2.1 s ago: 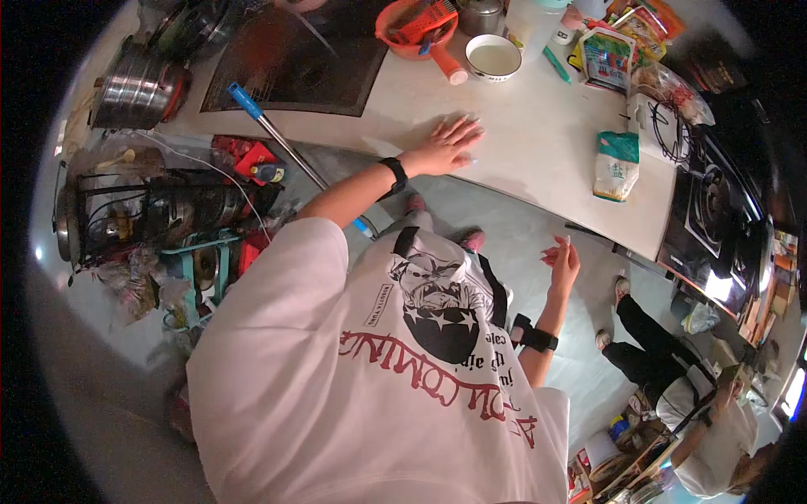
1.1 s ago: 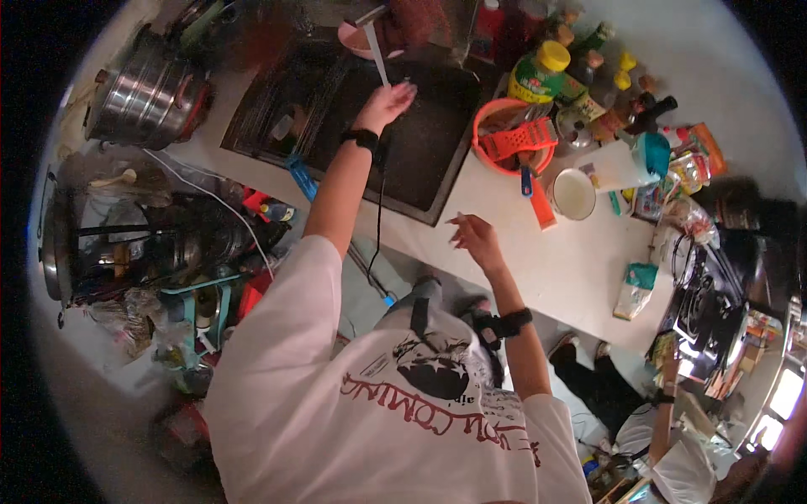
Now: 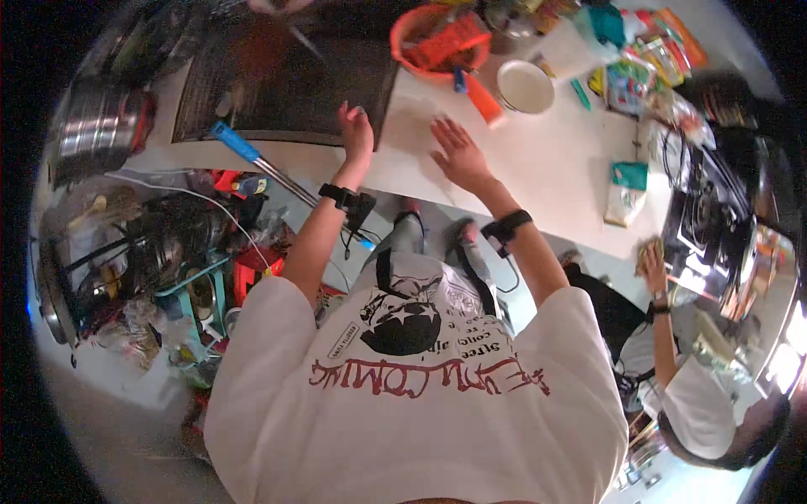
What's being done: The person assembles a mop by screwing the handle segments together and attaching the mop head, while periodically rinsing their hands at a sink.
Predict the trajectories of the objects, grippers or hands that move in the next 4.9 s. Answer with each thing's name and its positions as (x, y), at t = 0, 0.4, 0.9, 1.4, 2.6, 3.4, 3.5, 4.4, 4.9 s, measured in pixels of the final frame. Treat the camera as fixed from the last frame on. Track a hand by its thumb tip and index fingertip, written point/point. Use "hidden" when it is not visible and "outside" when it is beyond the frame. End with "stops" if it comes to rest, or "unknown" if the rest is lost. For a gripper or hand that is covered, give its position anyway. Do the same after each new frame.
left hand: (363, 108)/(349, 100) (513, 184)/(517, 152) (379, 95)/(358, 76) (300, 51)/(319, 48) (335, 100)/(334, 99) (308, 101)/(319, 98) (312, 99)/(322, 98) (334, 101)/(338, 99) (307, 103)/(315, 99)
right hand: (431, 151)/(433, 122) (563, 197)/(587, 184) (391, 127)/(397, 104) (328, 24)/(314, 34) (539, 174)/(560, 155) (337, 24)/(320, 31) (339, 24)/(323, 31) (549, 174)/(568, 155) (383, 115)/(389, 91)

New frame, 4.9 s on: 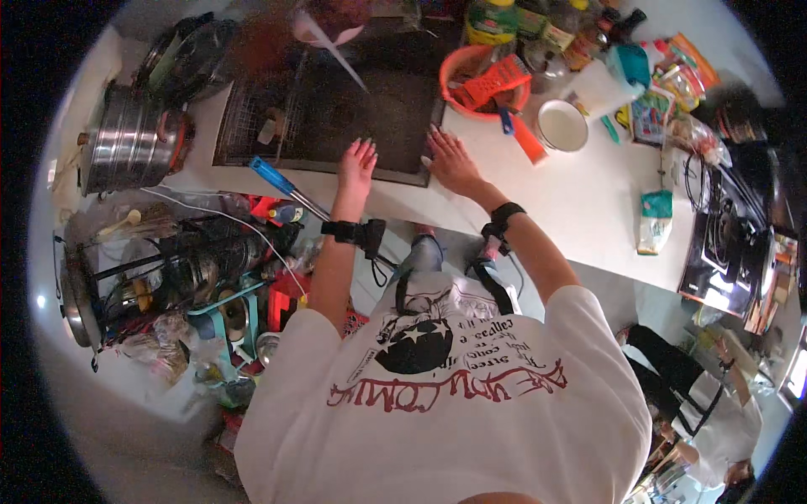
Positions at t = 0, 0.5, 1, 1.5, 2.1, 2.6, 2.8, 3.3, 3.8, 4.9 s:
left hand: (354, 139)/(361, 135) (351, 153)/(360, 151) (367, 131)/(374, 132) (375, 141)/(382, 141) (374, 143)/(378, 140) (347, 100)/(355, 98) (349, 98)/(355, 97) (346, 77)/(356, 75) (351, 47)/(360, 43) (486, 190)/(494, 156)
right hand: (430, 154)/(434, 130) (376, 60)/(360, 67) (404, 144)/(407, 119) (586, 232)/(607, 215) (489, 215)/(492, 178) (382, 104)/(386, 99) (372, 64)/(361, 75) (398, 92)/(399, 103) (444, 128)/(435, 134) (542, 220)/(559, 196)

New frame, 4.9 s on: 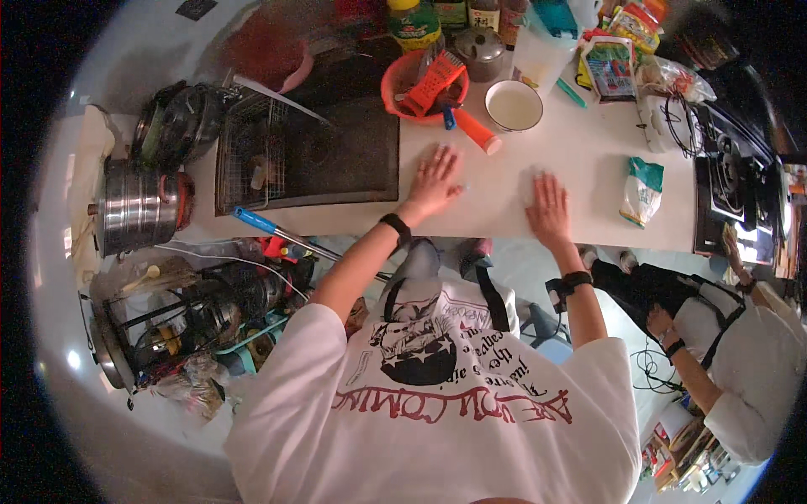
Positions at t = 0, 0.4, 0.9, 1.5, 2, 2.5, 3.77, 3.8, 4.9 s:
left hand: (461, 188)/(459, 152) (345, 148)/(340, 151) (325, 126)/(338, 120) (310, 98)/(313, 95) (398, 146)/(380, 128) (487, 195)/(484, 160) (461, 215)/(468, 182) (455, 207)/(462, 175) (327, 125)/(346, 121)
right hand: (526, 204)/(537, 176) (379, 178)/(375, 152) (334, 97)/(324, 105) (387, 130)/(384, 133) (554, 165)/(547, 156) (573, 203)/(594, 181) (538, 195)/(543, 169) (547, 200)/(555, 174) (329, 95)/(325, 102)

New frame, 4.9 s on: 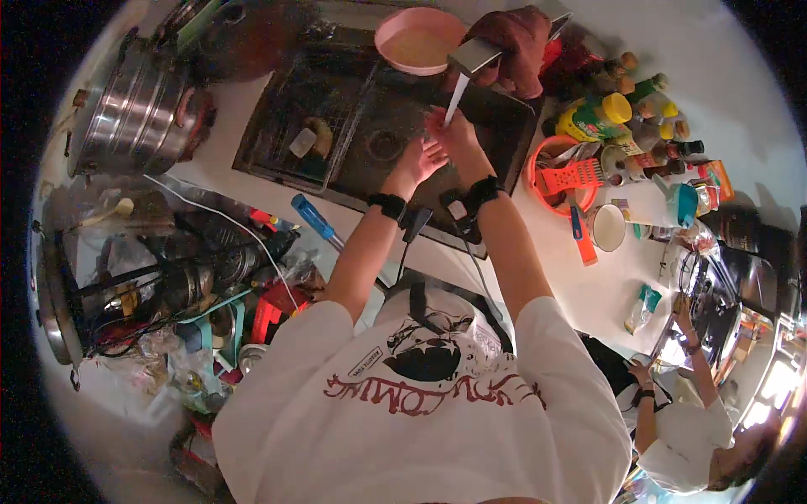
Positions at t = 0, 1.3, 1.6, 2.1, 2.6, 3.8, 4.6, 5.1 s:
mop with blue-gripped metal handle: (338, 244) (338, 244) (338, 244) (338, 244) (338, 244) (338, 244) (338, 244) (370, 267)
left hand: (422, 128)/(442, 134) (402, 137)/(411, 143) (424, 88)/(449, 90) (424, 130)/(418, 123) (420, 152)/(410, 129) (437, 176)/(427, 146) (335, 256)/(305, 243) (332, 207)/(321, 215)
right hand: (448, 103)/(440, 107) (476, 95)/(468, 97) (506, 97)/(511, 98) (474, 107)/(487, 97) (454, 198)/(452, 169) (549, 368)/(556, 367) (570, 354)/(565, 352) (593, 340)/(589, 351)

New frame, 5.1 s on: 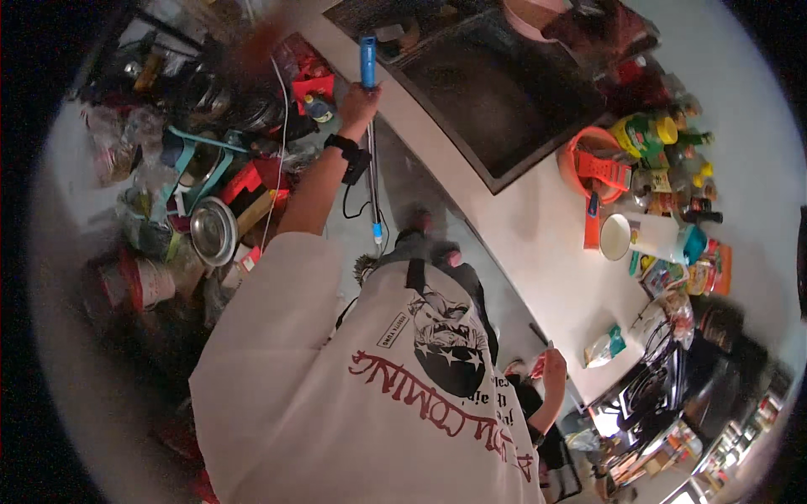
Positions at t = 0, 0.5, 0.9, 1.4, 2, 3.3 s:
mop with blue-gripped metal handle: (372, 170) (414, 214) (390, 286) (351, 316) (378, 371) (363, 341)
left hand: (380, 87)/(364, 91) (426, 222)/(406, 209) (385, 305)/(356, 284) (313, 349)/(308, 339) (406, 305)/(417, 308) (435, 452)/(399, 454)
right hand: (549, 343)/(538, 355) (472, 262)/(495, 177) (416, 304)/(402, 271) (335, 225)/(345, 244) (429, 425)/(404, 403) (385, 377)/(347, 365)

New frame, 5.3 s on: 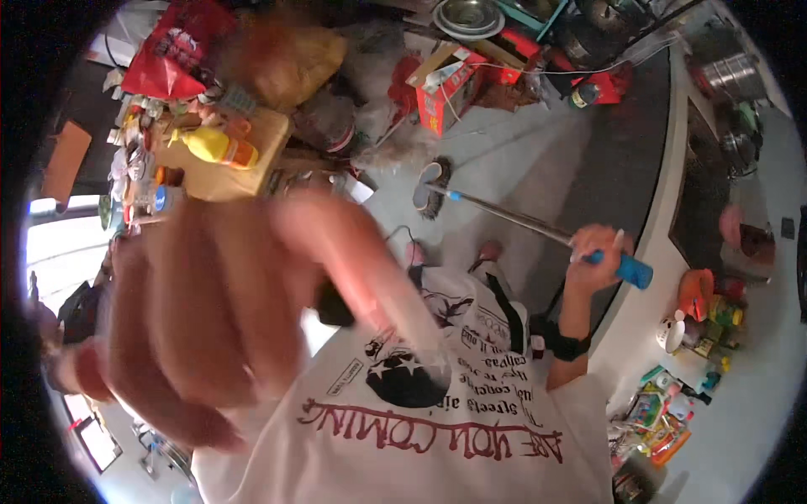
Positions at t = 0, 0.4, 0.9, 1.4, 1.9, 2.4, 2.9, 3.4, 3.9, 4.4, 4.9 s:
mop with blue-gripped metal handle: (511, 217) (561, 233) (648, 243) (623, 239) (574, 193) (594, 172) (546, 340) (545, 347) (538, 249) (499, 228) (545, 219)
teal and white pouch: hidden hidden hidden (592, 408) (592, 408) (592, 408) (592, 408) (592, 408) (592, 408) (590, 402) (541, 447)
left hand: outside outside (760, 373)/(732, 380) (595, 296)/(607, 292) (553, 251)/(559, 245) (569, 206)/(577, 205) (503, 377)/(510, 375) (519, 379)/(523, 375) (541, 254)/(547, 256) (483, 239)/(494, 236) (555, 223)/(557, 224)
right hand: (620, 228)/(596, 246) (651, 252)/(632, 264) (703, 272)/(691, 273) (658, 329)/(654, 321) (582, 277)/(584, 269) (608, 225)/(588, 222) (530, 462)/(522, 440) (541, 460)/(543, 442) (583, 348)/(593, 345) (573, 388)/(594, 396) (516, 437)/(532, 455)

